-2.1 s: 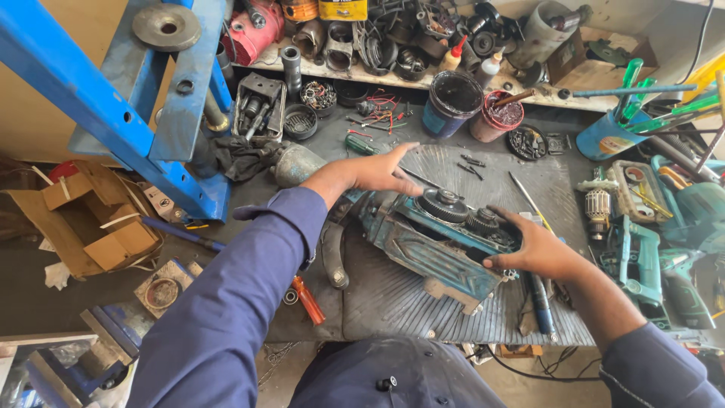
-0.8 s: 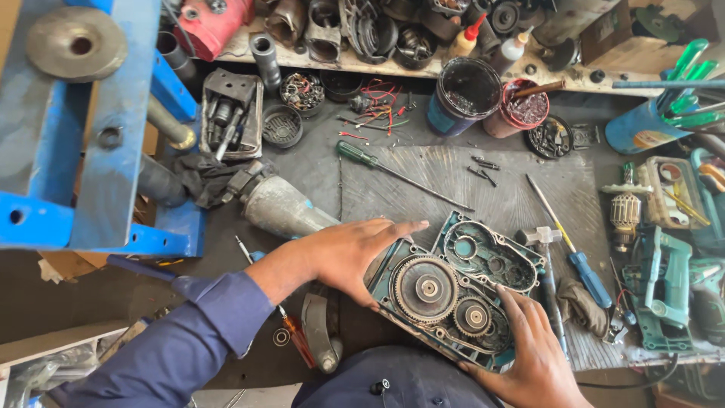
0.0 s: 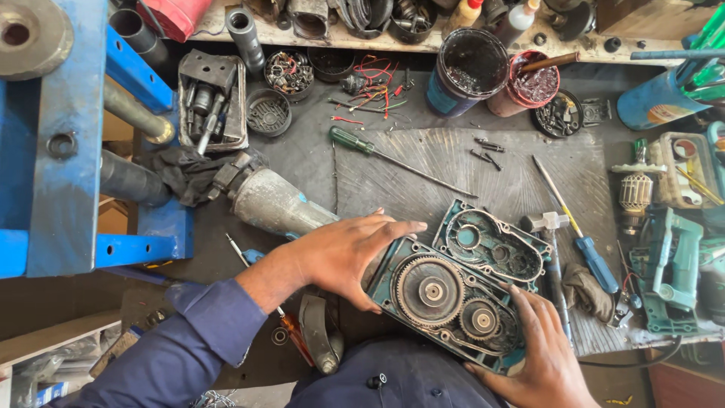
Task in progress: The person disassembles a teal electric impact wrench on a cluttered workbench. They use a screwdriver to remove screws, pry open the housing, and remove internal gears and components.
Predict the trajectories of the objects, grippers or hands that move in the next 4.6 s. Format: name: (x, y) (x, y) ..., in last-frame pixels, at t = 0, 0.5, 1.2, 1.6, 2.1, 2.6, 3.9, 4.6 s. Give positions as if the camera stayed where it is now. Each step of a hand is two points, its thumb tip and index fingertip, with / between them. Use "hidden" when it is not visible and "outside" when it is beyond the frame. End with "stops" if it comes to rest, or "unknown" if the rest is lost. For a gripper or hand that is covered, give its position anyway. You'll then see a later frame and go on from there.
left hand: (374, 314)/(421, 223) (372, 314)/(424, 226) (374, 316)/(437, 235) (447, 370)/(525, 293) (475, 376)/(527, 298) (387, 329)/(371, 308) (390, 339)/(361, 286) (372, 377)/(357, 370)
right hand: (474, 367)/(516, 286) (470, 368)/(513, 285) (485, 379)/(531, 290) (473, 374)/(533, 293) (466, 366)/(513, 289) (483, 376)/(497, 284) (504, 366)/(459, 300) (567, 322)/(570, 287)

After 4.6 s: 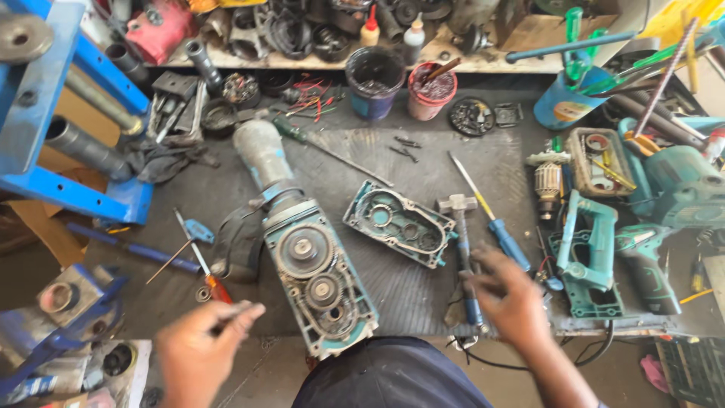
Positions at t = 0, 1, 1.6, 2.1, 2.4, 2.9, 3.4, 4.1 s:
long green-handled screwdriver: (331, 154) (329, 159) (454, 163) (185, 355) (190, 374) (199, 346) (209, 334) (220, 334)
blue-handled screwdriver with yellow band: (489, 212) (489, 212) (479, 206) (501, 200) (505, 183) (439, 260) (423, 248) (416, 240)
left hand: (256, 308)/(247, 304) (333, 141)/(326, 144) (357, 155)/(363, 133) outside outside (144, 387)/(137, 368) (145, 372)/(140, 353) (179, 373)/(162, 361)
right hand: (467, 289)/(473, 259) (515, 306)/(516, 293) (482, 236)/(493, 214) (502, 197)/(494, 197) (507, 214)/(499, 187) (480, 276)/(455, 245) (475, 252)/(435, 231) (453, 239)/(428, 225)

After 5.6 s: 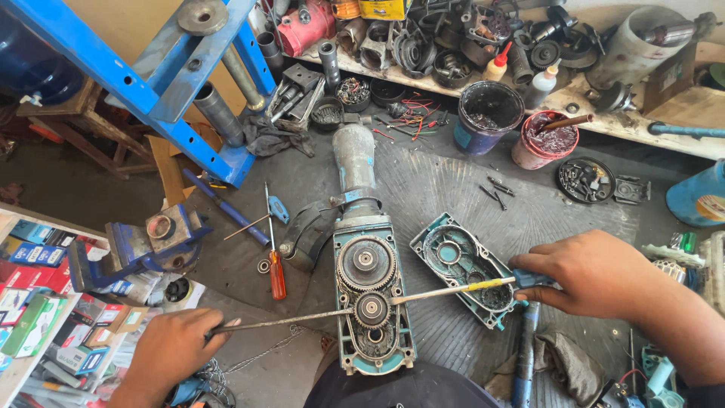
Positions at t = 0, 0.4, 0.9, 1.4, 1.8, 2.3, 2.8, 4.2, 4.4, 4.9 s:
long green-handled screwdriver: (272, 323) (282, 327) (280, 331) (282, 328) (285, 330) (287, 329) (286, 330) (302, 340) (307, 341) (322, 338)
blue-handled screwdriver with yellow band: (481, 284) (474, 297) (477, 304) (477, 304) (477, 308) (473, 306) (475, 306) (484, 265) (516, 260) (570, 254)
small metal gear with bearing: (372, 307) (372, 309) (373, 309) (373, 309) (374, 311) (372, 309) (372, 308) (382, 309) (386, 304) (394, 294)
left hand: (228, 335)/(214, 326) (241, 330)/(219, 337) (237, 331)/(218, 332) (242, 331)/(218, 338) (248, 328)/(225, 342) (251, 324)/(228, 337) (250, 329)/(226, 343) (277, 352)/(255, 367) (283, 361)/(272, 366) (294, 364)/(278, 369)
right hand: (524, 301)/(513, 263) (504, 317)/(507, 284) (510, 321)/(510, 289) (511, 321)/(510, 286) (505, 322)/(503, 292) (502, 320)/(500, 288) (504, 321)/(503, 290) (491, 314)/(499, 293) (514, 306)/(537, 279) (441, 325)/(450, 280)

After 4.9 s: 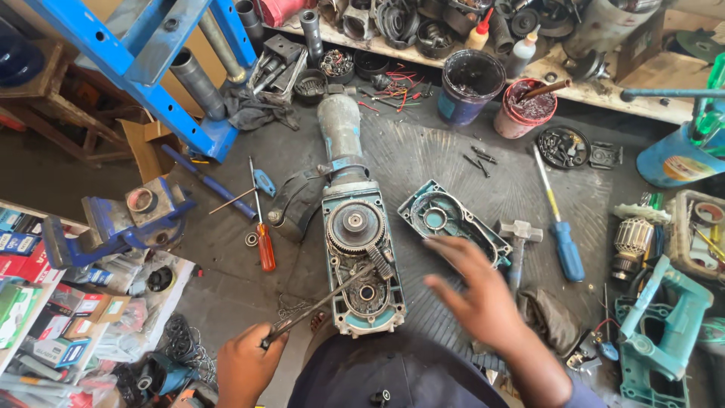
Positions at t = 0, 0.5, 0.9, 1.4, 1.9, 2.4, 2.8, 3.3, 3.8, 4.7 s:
long green-handled screwdriver: (312, 308) (277, 293) (248, 231) (298, 200) stops
small metal gear with bearing: (382, 262) (382, 261) (385, 263) (390, 271) (438, 285) (507, 283) (520, 175) (512, 184) stops
dirty grey-brown rag: (551, 318) (551, 318) (551, 318) (551, 318) (551, 318) (551, 318) (551, 318) (551, 318) (576, 353) (623, 314)
left hand: (284, 334)/(268, 340) (257, 319)/(243, 325) (242, 276)/(232, 254) (278, 275)/(277, 261) (362, 334)/(381, 283) (355, 305)/(359, 269) (356, 297)/(351, 259) (429, 354)/(429, 335) (598, 405)/(579, 330) (584, 397)/(604, 364)
right hand: (429, 281)/(437, 238) (394, 276)/(391, 243) (394, 281)/(392, 252) (385, 288)/(399, 263) (449, 297)/(459, 290) (518, 290)/(531, 286) (517, 184)/(528, 174) (528, 302)/(544, 282) (602, 338)/(605, 337) (641, 359)/(612, 337)

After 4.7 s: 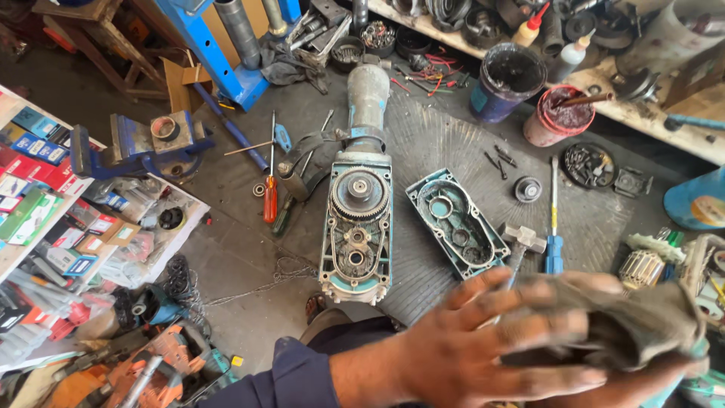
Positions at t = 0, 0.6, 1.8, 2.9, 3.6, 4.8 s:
dirty grey-brown rag: (606, 326) (258, 247) (348, 246) (371, 256) (348, 237) (337, 296)
left hand: (545, 397)/(572, 369) (221, 214)/(267, 205) (336, 277)/(350, 246) (352, 283)/(372, 257) (327, 258)/(349, 247) (293, 293)/(315, 293)
right hand: (612, 372)/(588, 344) (414, 350)/(404, 328) (353, 314)/(404, 271) (356, 313)/(402, 271) (352, 312)/(401, 270) (359, 319)/(365, 298)

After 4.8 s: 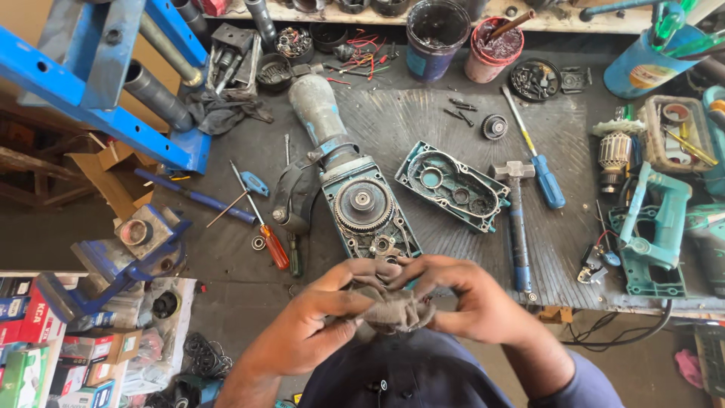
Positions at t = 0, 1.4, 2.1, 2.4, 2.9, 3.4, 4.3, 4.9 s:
dirty grey-brown rag: (393, 306) (365, 267) (349, 258) (391, 242) (380, 252) (376, 243) (279, 197) (228, 171)
left hand: (356, 324)/(377, 315) (380, 299)/(377, 277) (360, 281)/(361, 264) (397, 279)/(407, 255) (384, 293)/(393, 270) (389, 289)/(394, 268) (318, 274)/(320, 268) (196, 150)/(190, 143)
right hand: (422, 315)/(418, 295) (386, 312)/(422, 233) (386, 307)/(421, 239) (385, 309)/(423, 240) (386, 309)/(423, 240) (393, 307)/(423, 240) (396, 305)/(428, 241) (387, 309)/(426, 241)

